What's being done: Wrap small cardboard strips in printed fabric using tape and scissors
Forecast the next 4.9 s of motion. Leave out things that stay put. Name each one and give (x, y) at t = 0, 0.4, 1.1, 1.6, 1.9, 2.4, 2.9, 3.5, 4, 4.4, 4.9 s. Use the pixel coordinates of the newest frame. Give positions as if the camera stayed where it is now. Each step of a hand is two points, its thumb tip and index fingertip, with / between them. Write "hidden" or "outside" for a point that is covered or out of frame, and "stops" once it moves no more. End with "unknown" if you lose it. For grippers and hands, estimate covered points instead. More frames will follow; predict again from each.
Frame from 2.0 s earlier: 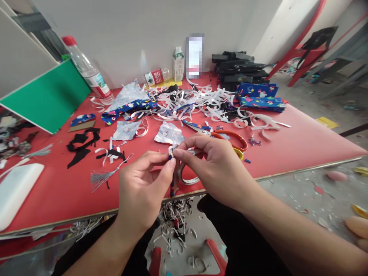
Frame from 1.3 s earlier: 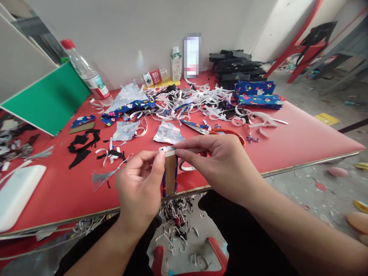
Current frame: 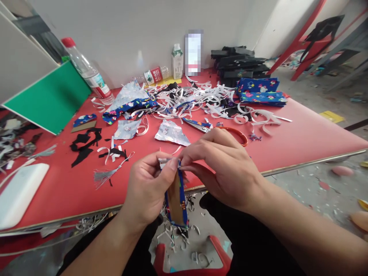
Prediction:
cardboard strip wrapped in blue printed fabric: (175, 195) (172, 192) (184, 151) (172, 162) (172, 164) (176, 166) (165, 160) (186, 167) (189, 177) (190, 184) (185, 186)
thin roll of white tape: (204, 152) (209, 149) (190, 125) stops
left hand: (182, 155)/(180, 165) (174, 149)/(173, 159) (170, 146)/(170, 154) (166, 149)/(169, 167) (165, 152)/(168, 171) (170, 154)/(174, 173) (152, 145)/(152, 160) (173, 153)/(176, 161) (173, 171)/(189, 158) (154, 150)/(172, 150) (178, 153)/(200, 164)
right hand: (183, 161)/(185, 167) (212, 128)/(212, 108) (203, 127)/(197, 128) (173, 158)/(171, 157) (171, 159)/(173, 161) (177, 156)/(177, 160) (170, 196)/(184, 191) (175, 155)/(180, 175) (178, 157)/(182, 186) (180, 177)/(192, 198) (178, 181)/(198, 205)

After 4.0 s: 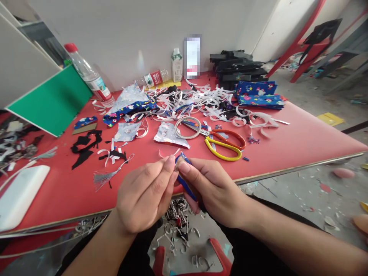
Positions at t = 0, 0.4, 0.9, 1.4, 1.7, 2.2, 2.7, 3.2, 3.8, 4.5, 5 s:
cardboard strip wrapped in blue printed fabric: (186, 179) (186, 187) (182, 189) (182, 190) (176, 189) (180, 182) (183, 174) (177, 157) (170, 158) (156, 149) (154, 147)
left hand: (171, 174)/(186, 161) (152, 153)/(169, 153) (175, 156)/(197, 168) (176, 162)/(193, 161) (164, 152)/(198, 165) (161, 159)/(199, 159) (164, 152)/(200, 161) (155, 143)/(175, 153) (144, 140)/(164, 157) (137, 138)/(147, 142) (138, 144)/(148, 139)
right hand: (176, 160)/(179, 189) (176, 180)/(189, 201) (175, 184)/(194, 207) (173, 178)/(188, 197) (172, 181)/(187, 206) (171, 175)/(184, 198) (178, 161)/(183, 185) (175, 160)/(175, 162) (183, 148)/(182, 146) (192, 128)/(187, 139) (189, 135)/(178, 134)

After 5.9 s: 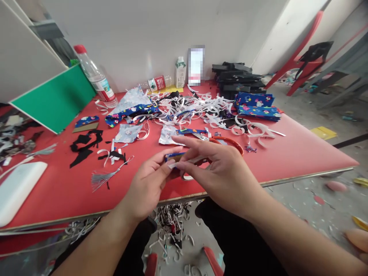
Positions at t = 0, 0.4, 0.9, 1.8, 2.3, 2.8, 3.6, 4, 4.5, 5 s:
cardboard strip wrapped in blue printed fabric: (179, 160) (179, 161) (178, 161) (182, 159) (181, 160) (184, 175) (184, 181) (177, 186) (162, 182) (168, 179)
thin roll of white tape: (190, 172) (193, 175) (193, 177) (216, 153) (215, 152) hidden hidden (203, 143) (204, 147) (199, 142)
left hand: (177, 158)/(186, 148) (174, 161)/(188, 151) (180, 163)/(189, 151) (169, 156)/(176, 149) (165, 156)/(177, 152) (191, 180)/(194, 187) (190, 173)/(184, 192) (185, 169)/(183, 184) (167, 157)/(168, 170) (170, 148)/(179, 166)
right hand: (181, 163)/(167, 141) (179, 164)/(173, 131) (180, 162)/(171, 135) (195, 147)/(201, 152) (195, 149)/(201, 155) (192, 173)/(187, 165) (193, 172)/(190, 173) (188, 168)/(187, 169) (205, 152)/(208, 133) (191, 147)/(188, 137)

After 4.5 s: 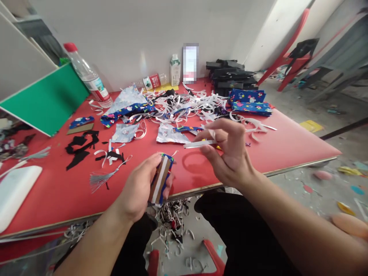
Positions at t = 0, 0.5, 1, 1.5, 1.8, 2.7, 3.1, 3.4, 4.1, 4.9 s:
cardboard strip wrapped in blue printed fabric: (162, 179) (167, 177) (178, 174) (180, 176) (180, 176) (182, 166) (184, 166) (184, 166) (109, 152) (105, 186)
thin roll of white tape: (201, 143) (196, 139) (186, 142) stops
silver tassel with cord: (102, 179) (102, 179) (102, 179) (102, 179) (102, 179) (102, 179) (102, 179) (102, 179) (109, 158) (120, 130)
left hand: (166, 155)/(167, 168) (169, 146)/(178, 164) (168, 150)/(182, 159) (169, 153)/(180, 166) (171, 153)/(182, 170) (177, 155)/(185, 180) (180, 157)/(196, 173) (178, 157)/(198, 165) (83, 137)/(97, 128) (108, 166)/(118, 168)
right hand: (202, 149)/(204, 130) (188, 144)/(185, 135) (177, 159)/(171, 158) (179, 158)/(177, 160) (180, 159)/(178, 161) (181, 161)/(183, 161) (182, 163)/(184, 160) (183, 162)/(185, 164) (174, 228)/(185, 231) (133, 135)/(131, 132)

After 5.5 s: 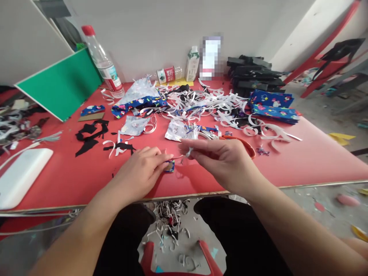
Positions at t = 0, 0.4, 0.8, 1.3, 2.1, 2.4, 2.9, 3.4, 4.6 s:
cardboard strip wrapped in blue printed fabric: (167, 166) (155, 160) (160, 157) (164, 159) (164, 163) (161, 162) (160, 163) (155, 162) (189, 159)
thin roll of white tape: (199, 142) (199, 142) (199, 142) (199, 142) (199, 142) (199, 142) (199, 142) (199, 142) (227, 140)
silver tassel with cord: (191, 142) (190, 163) (167, 160) (172, 165) (185, 186) (185, 187) (185, 186) (184, 184) (171, 125)
left hand: (170, 162)/(176, 161) (172, 178)/(185, 168) (157, 169)/(169, 164) (162, 169)/(168, 165) (161, 168)/(166, 166) (155, 168)/(161, 162) (151, 166)/(160, 162) (138, 159)/(150, 153) (186, 135)/(181, 144)
right hand: (190, 153)/(178, 144) (187, 165)/(181, 172) (184, 166)/(176, 166) (184, 166)/(177, 169) (182, 174)/(174, 172) (182, 175)/(174, 174) (185, 176)/(175, 176) (182, 175)/(176, 177) (229, 141)/(218, 141)

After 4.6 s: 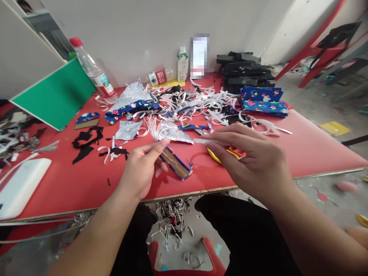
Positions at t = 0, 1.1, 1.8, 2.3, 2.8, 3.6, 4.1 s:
cardboard strip wrapped in blue printed fabric: (175, 162) (167, 151) (177, 144) (188, 161) (189, 162) (194, 164) (195, 165)
thin roll of white tape: (208, 142) (216, 153) (207, 172) (203, 179) (204, 179) (203, 181) (204, 182)
silver tassel with cord: (155, 130) (134, 132) (139, 144) (157, 147) (156, 168) (155, 176) (155, 174)
left hand: (172, 139)/(170, 146) (143, 135)/(146, 141) (168, 138)/(166, 147) (185, 153)/(193, 159) (189, 154)/(197, 157) (188, 157)/(201, 158) (188, 157)/(198, 161)
right hand: (210, 143)/(201, 143) (207, 150)/(202, 147) (204, 154)/(197, 152) (193, 160)/(183, 159) (193, 157)/(186, 152) (192, 161)/(191, 166) (192, 162)/(191, 167)

